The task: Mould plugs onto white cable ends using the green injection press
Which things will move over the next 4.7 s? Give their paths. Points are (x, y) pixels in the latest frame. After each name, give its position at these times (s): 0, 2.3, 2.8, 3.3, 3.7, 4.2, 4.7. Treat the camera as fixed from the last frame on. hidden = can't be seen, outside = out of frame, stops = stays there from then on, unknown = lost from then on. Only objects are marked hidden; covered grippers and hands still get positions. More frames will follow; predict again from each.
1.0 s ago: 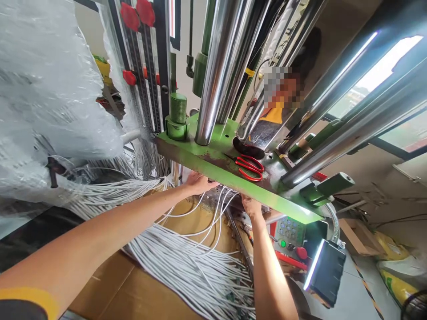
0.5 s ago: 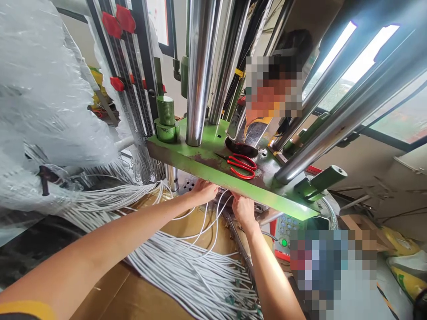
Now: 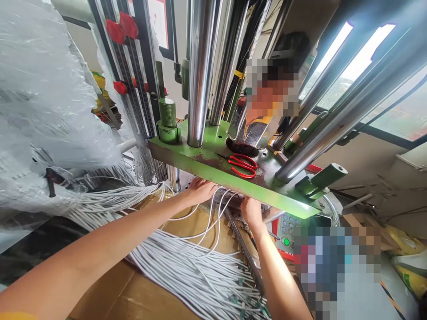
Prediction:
long metal jig bar: (243, 247) (243, 247) (243, 247) (242, 237) (247, 227) (249, 233) (249, 233)
small set of white cables: (215, 212) (204, 226) stops
bunch of white cables with green connectors: (188, 268) (188, 268) (188, 268) (200, 260) (208, 253) (210, 247) (206, 297)

